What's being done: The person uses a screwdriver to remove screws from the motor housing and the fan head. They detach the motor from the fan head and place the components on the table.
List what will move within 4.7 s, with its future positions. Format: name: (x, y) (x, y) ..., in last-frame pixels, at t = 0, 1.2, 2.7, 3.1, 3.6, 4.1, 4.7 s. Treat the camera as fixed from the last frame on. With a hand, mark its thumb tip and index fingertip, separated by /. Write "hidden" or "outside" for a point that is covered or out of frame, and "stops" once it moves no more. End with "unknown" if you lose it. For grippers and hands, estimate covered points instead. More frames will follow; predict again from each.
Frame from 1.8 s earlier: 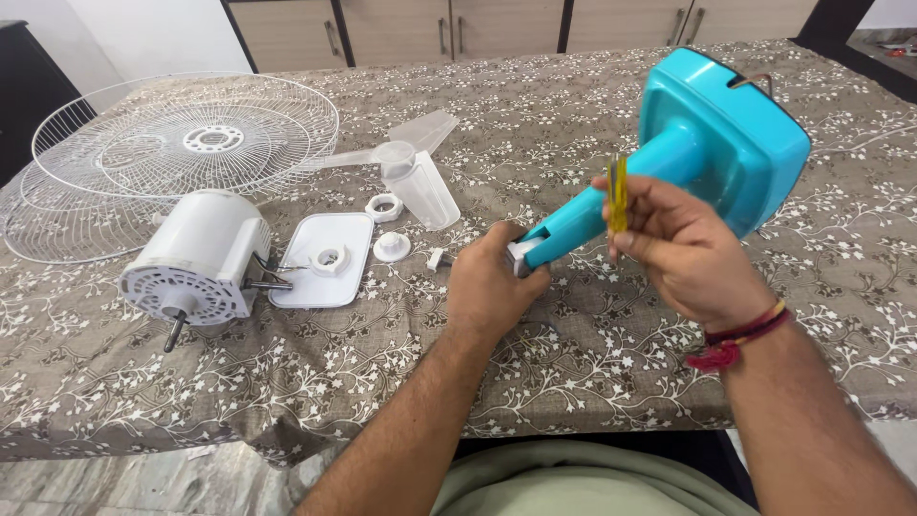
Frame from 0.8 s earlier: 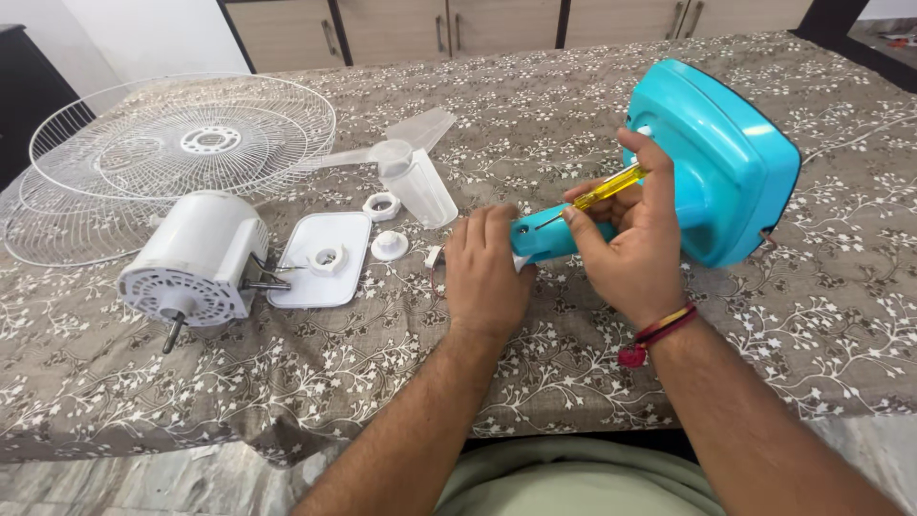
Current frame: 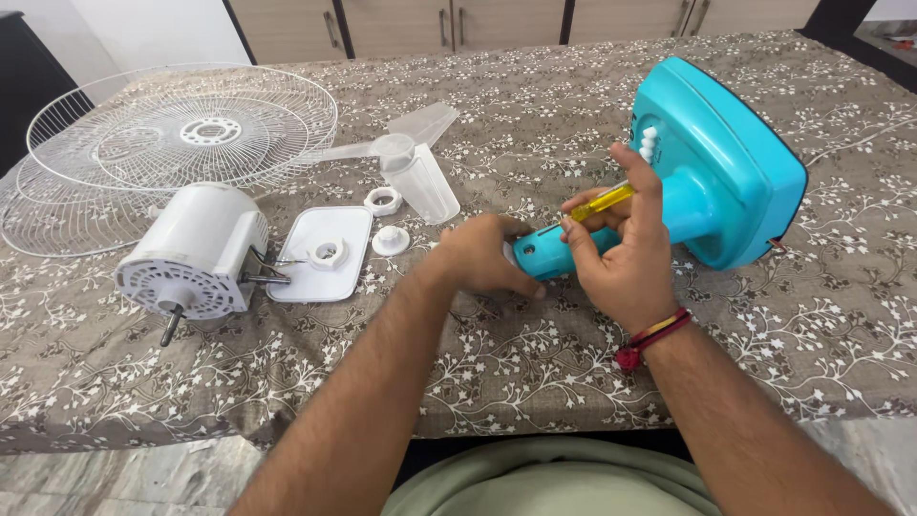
yellow-handled screwdriver: (590, 208) (547, 200) (526, 201) (523, 202) (521, 203) (521, 202) (530, 201)
left hand: (531, 302)/(521, 245) (534, 305)/(539, 252) (535, 304)/(532, 255) (535, 303)/(529, 248) (536, 303)/(530, 251) (540, 295)/(526, 231) (538, 296)/(536, 256)
right hand: (569, 224)/(615, 149) (538, 223)/(552, 157) (523, 210)/(518, 157) (513, 211)/(506, 173) (524, 211)/(504, 172) (524, 216)/(508, 172) (529, 214)/(514, 170)

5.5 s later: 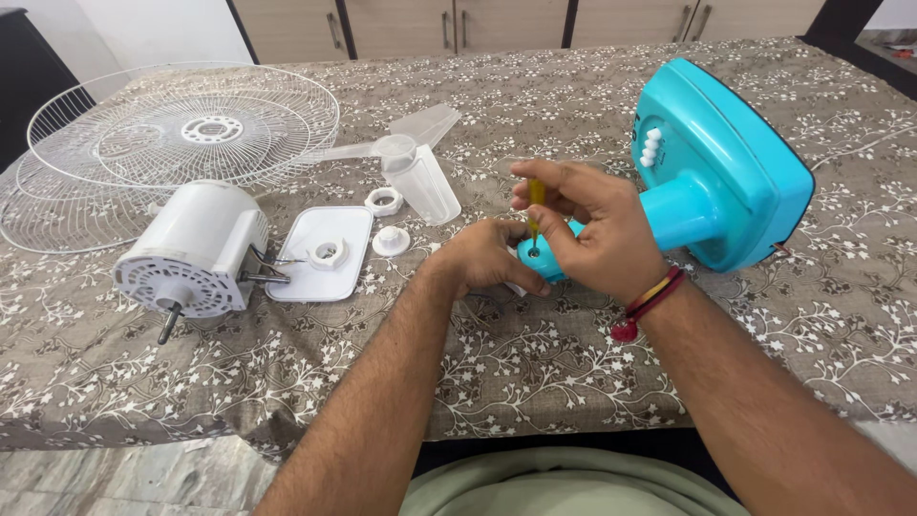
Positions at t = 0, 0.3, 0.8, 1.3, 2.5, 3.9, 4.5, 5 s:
turquoise fan base with stand: (685, 202) (685, 200) (685, 200) (685, 201) (684, 200) (685, 200) (696, 156) (680, 187)
yellow-handled screwdriver: (536, 198) (543, 196) (540, 195) (543, 195) (554, 195) (545, 198) (643, 198) (649, 265)
left hand: (540, 298)/(539, 254) (539, 299)/(542, 254) (539, 298)/(540, 255) (539, 299)/(541, 255) (538, 299)/(539, 255) (539, 299)/(538, 257) (538, 293)/(534, 235) (526, 293)/(540, 223)
right hand: (534, 215)/(517, 169) (529, 203)/(524, 166) (528, 205)/(515, 170) (533, 199)/(526, 154) (547, 205)/(558, 159) (539, 204)/(540, 163) (633, 197)/(645, 161) (654, 282)/(618, 276)

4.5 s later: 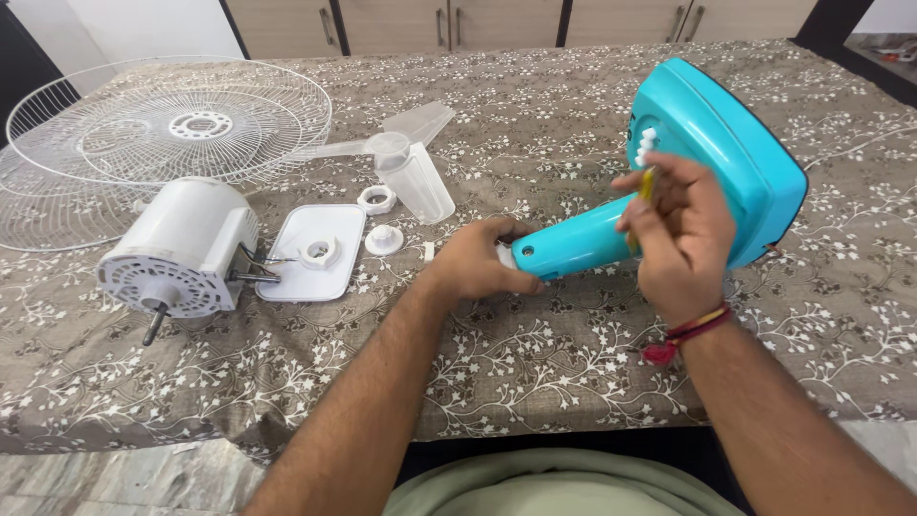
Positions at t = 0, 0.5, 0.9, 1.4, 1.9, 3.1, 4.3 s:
turquoise fan base with stand: (693, 161) (678, 190) (659, 154) (580, 99) (621, 126) (630, 131) (634, 139)
yellow-handled screwdriver: (642, 201) (646, 268) (654, 246) stops
left hand: (535, 294)/(532, 237) (523, 294)/(539, 224) (527, 260)/(522, 211) (501, 217)/(492, 195) (499, 225)/(500, 208) (517, 229)/(518, 224) (507, 227)/(515, 227)
right hand: (632, 200)/(644, 164) (650, 284)/(615, 278) (569, 277)/(557, 262) (554, 278)/(541, 266) (566, 234)/(550, 213) (553, 259)/(542, 247) (567, 259)/(567, 253)

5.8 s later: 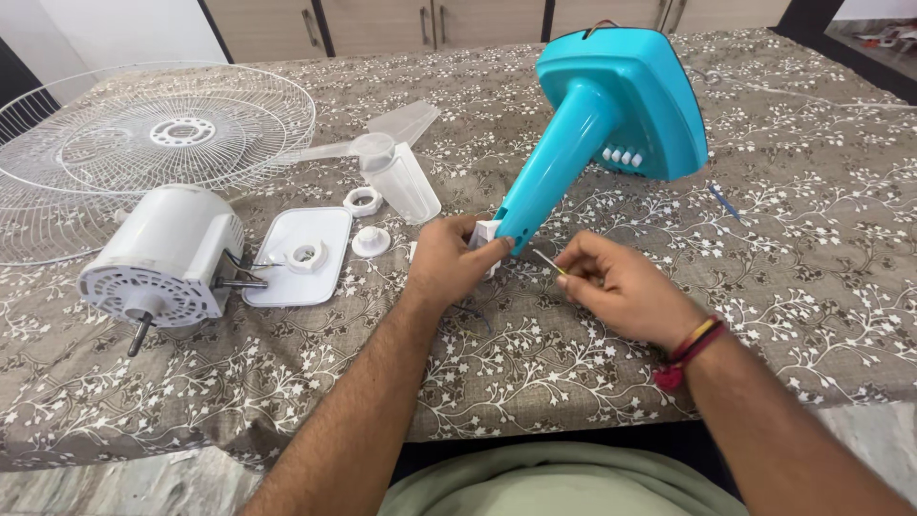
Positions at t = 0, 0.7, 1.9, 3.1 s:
turquoise fan base with stand: (587, 120) (587, 119) (624, 133) (614, 123)
yellow-handled screwdriver: (559, 269) (534, 256) hidden (656, 262)
left hand: (507, 246)/(497, 234) (508, 246)/(500, 228) (499, 210)/(493, 223) (471, 238)/(500, 216)
right hand: (560, 281)/(558, 272) (538, 264)/(537, 259) (586, 239)/(596, 230) (550, 242)/(524, 192)

